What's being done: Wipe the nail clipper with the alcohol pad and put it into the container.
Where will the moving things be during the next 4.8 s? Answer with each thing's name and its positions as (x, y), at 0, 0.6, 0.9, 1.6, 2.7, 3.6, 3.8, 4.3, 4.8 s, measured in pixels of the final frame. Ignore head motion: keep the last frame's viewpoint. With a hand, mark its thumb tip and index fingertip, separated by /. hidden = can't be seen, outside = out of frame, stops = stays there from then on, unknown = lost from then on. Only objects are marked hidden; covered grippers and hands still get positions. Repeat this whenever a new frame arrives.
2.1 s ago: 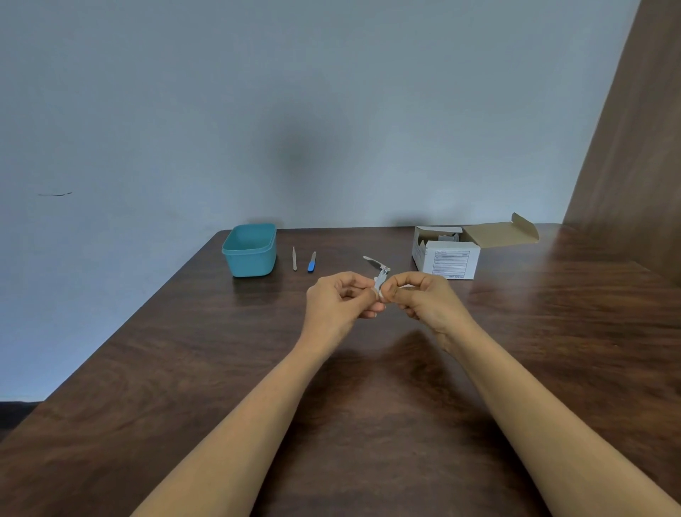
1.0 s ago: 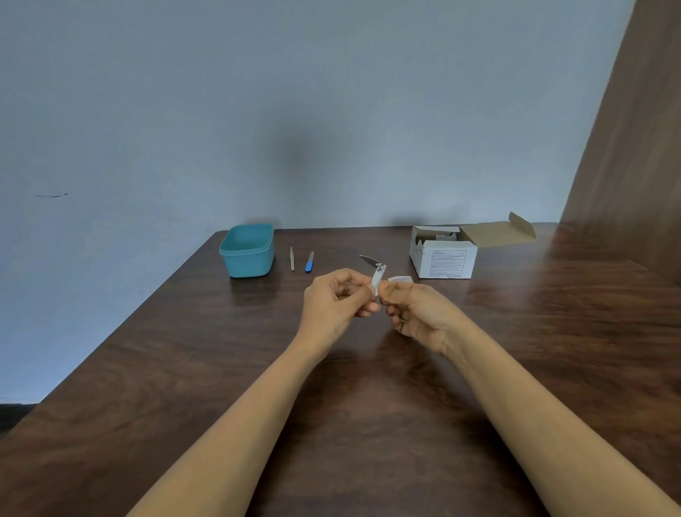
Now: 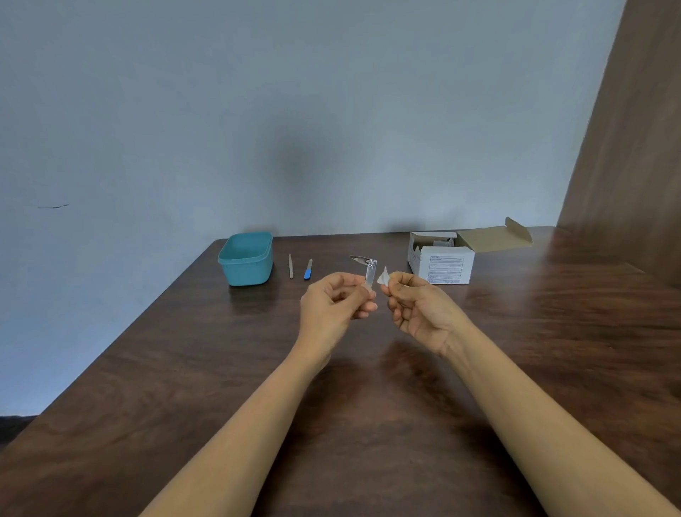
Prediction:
silver nail clipper: (369, 270) (374, 273) (374, 271) (378, 275) (372, 275) (363, 278) (365, 278) (368, 284) (346, 270)
white alcohol pad: (383, 278) (379, 280) (382, 280) (385, 280) (373, 293) (370, 304) (375, 305) stops
left hand: (366, 290)/(366, 285) (371, 295)/(369, 288) (372, 293)/(370, 284) (377, 292)/(371, 281) (364, 280)/(374, 278) (363, 279)/(373, 278) (367, 279)/(378, 281) (371, 284)/(375, 277) (347, 268)/(364, 273)
right hand: (384, 286)/(389, 279) (378, 288)/(377, 282) (381, 286)/(381, 281) (379, 288)/(380, 285) (368, 290)/(364, 294) (360, 297)/(365, 307) (365, 288)/(370, 308) (370, 283)/(367, 301) (365, 286)/(367, 305)

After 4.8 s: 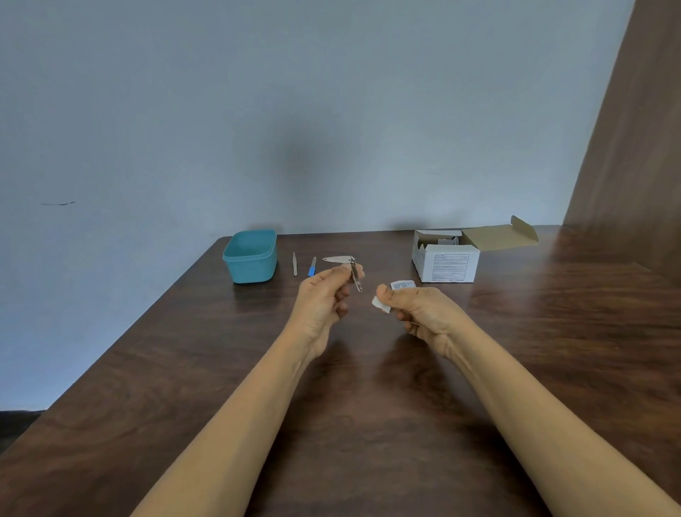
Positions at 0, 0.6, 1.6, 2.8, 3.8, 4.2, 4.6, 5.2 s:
silver nail clipper: (351, 268) (382, 308) (385, 304) (367, 277) (310, 261) (271, 224) (258, 243) hidden
white alcohol pad: (381, 304) (384, 291) (397, 274) (373, 295) (365, 297) (348, 273) (338, 260) (332, 262)
left hand: (352, 266)/(369, 271) (383, 305)/(391, 318) (386, 296)/(393, 312) (363, 274)/(371, 274) (309, 259)/(323, 257) (266, 220)/(273, 222) (258, 233)/(254, 238) (249, 242)/(251, 239)
right hand: (370, 284)/(371, 303) (382, 286)/(380, 291) (390, 273)/(389, 285) (366, 289)/(368, 302) (362, 295)/(360, 300) (347, 269)/(345, 275) (339, 256)/(338, 260) (330, 257)/(330, 263)

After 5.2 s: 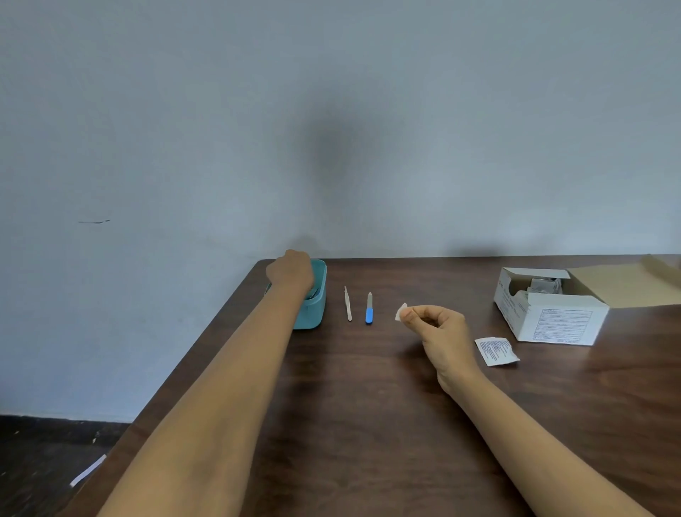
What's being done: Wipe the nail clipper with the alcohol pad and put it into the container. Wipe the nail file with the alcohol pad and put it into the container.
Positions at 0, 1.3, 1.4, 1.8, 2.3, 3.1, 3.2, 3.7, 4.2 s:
white alcohol pad: (401, 311) (415, 302) (416, 302) (435, 303) (460, 348) (485, 347) (486, 345) (493, 338) (496, 337)
blue-handled nail file: (369, 308) hidden hidden (386, 295) (445, 372) (461, 381) (461, 379) (466, 383) (467, 383)
left hand: (295, 276)/(296, 270) (369, 296)/(365, 291) (372, 296)/(366, 298) (386, 302)/(379, 310) (439, 394)/(439, 396) (449, 391)/(457, 393) (450, 391)/(457, 393) (452, 395)/(460, 397) (454, 397)/(461, 398)
right hand: (399, 305)/(398, 312) (415, 299)/(412, 301) (416, 298)/(415, 301) (431, 305)/(433, 302) (459, 350)/(457, 346) (478, 353)/(479, 348) (480, 349)/(474, 343) (485, 348)/(482, 338) (490, 346)/(487, 338)

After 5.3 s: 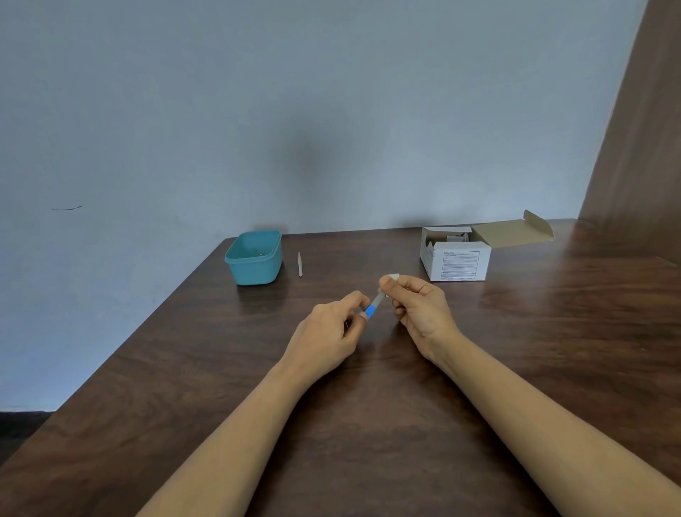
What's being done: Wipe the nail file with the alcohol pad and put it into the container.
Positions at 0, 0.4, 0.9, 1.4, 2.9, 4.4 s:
right hand: (379, 279)/(379, 282) (385, 276)/(378, 279) (385, 276)/(383, 277) (386, 277)/(384, 276) (384, 281)/(392, 275) (377, 286)/(380, 286)

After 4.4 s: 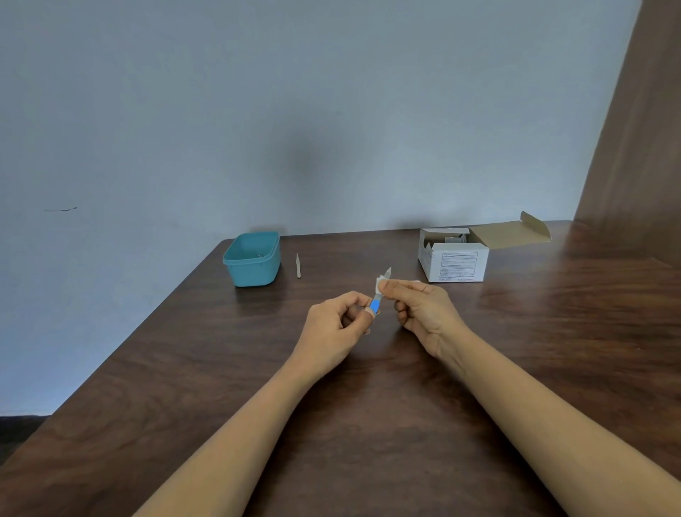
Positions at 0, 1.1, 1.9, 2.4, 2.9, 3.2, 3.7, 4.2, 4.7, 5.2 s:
white alcohol pad: (381, 285) (379, 286) (390, 280) (377, 287) (385, 279) (387, 279) (395, 278) (386, 277) (373, 285) (366, 292)
blue-handled nail file: (378, 297) (376, 298) (378, 301) (375, 297) (379, 298) (381, 298) (385, 305) (368, 278) (368, 275) (372, 283)
left hand: (371, 309)/(378, 310) (368, 310)/(372, 312) (370, 312)/(375, 313) (367, 309)/(371, 308) (371, 308)/(377, 309) (373, 308)/(379, 309) (376, 316)/(381, 318) (361, 292)/(367, 288) (362, 292)/(359, 286) (371, 303)/(361, 310)
right hand: (376, 287)/(379, 287) (374, 287)/(382, 286) (381, 281)/(387, 283) (374, 291)/(376, 291) (382, 277)/(384, 279) (387, 275)/(386, 275) (399, 278)/(391, 276) (387, 280)/(387, 275) (371, 286)/(374, 284) (362, 291)/(359, 296)

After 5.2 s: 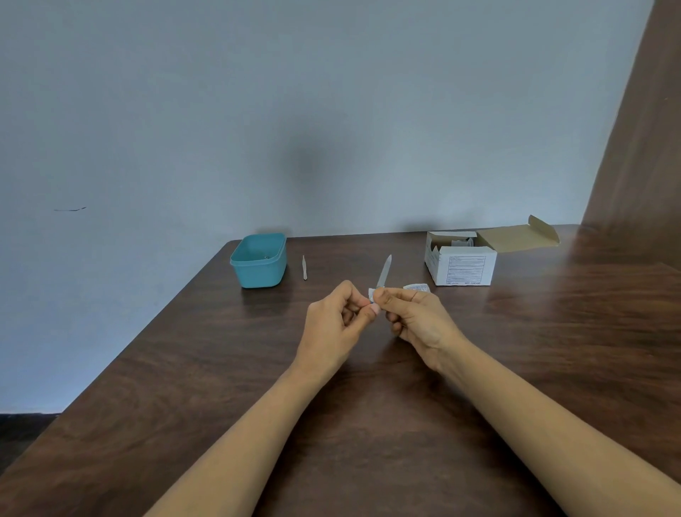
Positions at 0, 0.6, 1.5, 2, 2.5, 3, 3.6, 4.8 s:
white alcohol pad: (373, 294) (374, 297) (356, 317) (356, 311) (356, 311) (354, 317) (348, 318) (353, 312)
blue-handled nail file: (380, 286) (378, 291) (358, 308) (356, 306) (356, 305) (347, 295) (336, 287) (346, 291)
left hand: (379, 306)/(368, 312) (384, 310)/(375, 315) (356, 289)/(365, 282) (351, 284)/(358, 278) (349, 285)/(356, 274) (344, 280)/(349, 270) (332, 270)/(332, 264) (343, 276)/(337, 269)
right hand: (370, 293)/(367, 298) (372, 290)/(366, 302) (349, 323)/(345, 322) (346, 309)/(351, 326) (349, 313)/(347, 327) (348, 324)/(347, 327) (348, 326)/(347, 318) (346, 310)/(349, 310)

